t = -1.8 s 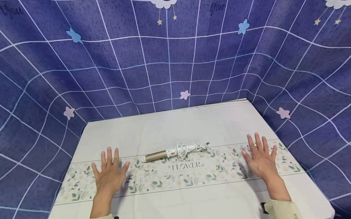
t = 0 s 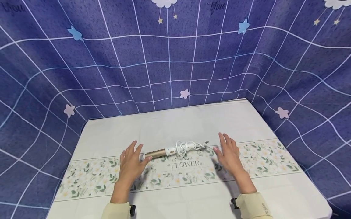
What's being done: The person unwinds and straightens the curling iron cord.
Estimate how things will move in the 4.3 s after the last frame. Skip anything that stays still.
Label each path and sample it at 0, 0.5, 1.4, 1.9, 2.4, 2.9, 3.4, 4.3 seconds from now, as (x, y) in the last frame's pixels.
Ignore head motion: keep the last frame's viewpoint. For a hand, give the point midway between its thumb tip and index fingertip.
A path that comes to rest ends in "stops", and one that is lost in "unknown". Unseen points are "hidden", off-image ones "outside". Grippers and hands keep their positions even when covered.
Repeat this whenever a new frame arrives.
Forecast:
left hand: (143, 151) (149, 151) (156, 151) (159, 152) (159, 153) stops
right hand: (213, 140) (209, 142) (205, 142) (204, 143) (203, 144) (202, 143) (201, 143) (201, 139)

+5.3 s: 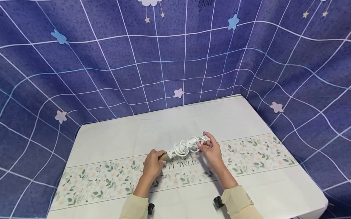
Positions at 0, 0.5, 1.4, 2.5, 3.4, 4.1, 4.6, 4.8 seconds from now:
right hand: (197, 137) (199, 135) (199, 136) (199, 139) (191, 148) (196, 145) (207, 136) (210, 136)

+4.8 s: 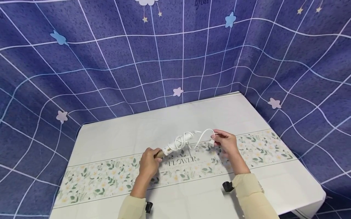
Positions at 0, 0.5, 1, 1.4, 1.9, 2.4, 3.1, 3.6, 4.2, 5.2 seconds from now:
white and gold curling iron with cord: (169, 149) (164, 151) (158, 151) (152, 151) (146, 152) (143, 150) (143, 149) (144, 147) stops
left hand: (157, 153) (153, 154) (146, 154) (140, 155) (134, 157) (132, 155) (132, 154) (133, 153) stops
right hand: (209, 133) (215, 133) (224, 128) (227, 129) (229, 129) (228, 134) (229, 136) (229, 136) (230, 133) (209, 129)

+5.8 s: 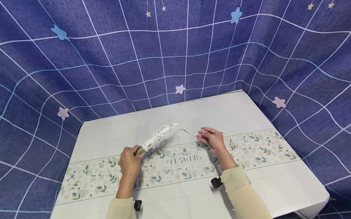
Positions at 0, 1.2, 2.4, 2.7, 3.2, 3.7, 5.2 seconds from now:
white and gold curling iron with cord: (148, 145) (154, 148) (155, 149) (153, 147) (151, 149) (145, 153) (136, 151)
left hand: (137, 150) (142, 152) (143, 155) (141, 154) (139, 156) (132, 159) (123, 159)
right hand: (198, 129) (180, 127) (184, 120) (186, 121) (194, 117) (205, 110) (206, 115)

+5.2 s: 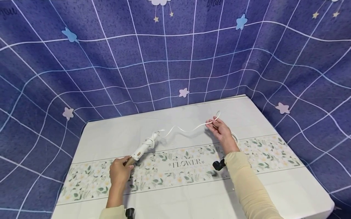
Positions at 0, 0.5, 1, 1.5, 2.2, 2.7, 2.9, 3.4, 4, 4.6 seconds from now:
right hand: (210, 118) (207, 122) (206, 124) (209, 126) (213, 123) (201, 125) (195, 126) (188, 128) (178, 129) (174, 130)

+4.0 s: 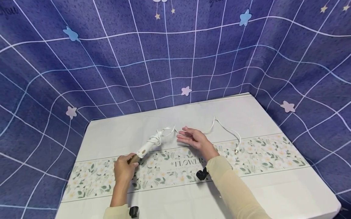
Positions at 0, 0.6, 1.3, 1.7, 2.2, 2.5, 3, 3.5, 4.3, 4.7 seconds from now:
white and gold curling iron with cord: (144, 150) (148, 152) (149, 154) (146, 155) (142, 154) (142, 155) (143, 157) (139, 156) (131, 153) (130, 153)
left hand: (131, 157) (135, 159) (137, 160) (134, 162) (130, 162) (130, 162) (130, 165) (125, 165) (117, 163) (117, 163)
right hand: (180, 128) (176, 129) (174, 127) (183, 122) (190, 120) (192, 119) (197, 115) (201, 115) (201, 119) (201, 120)

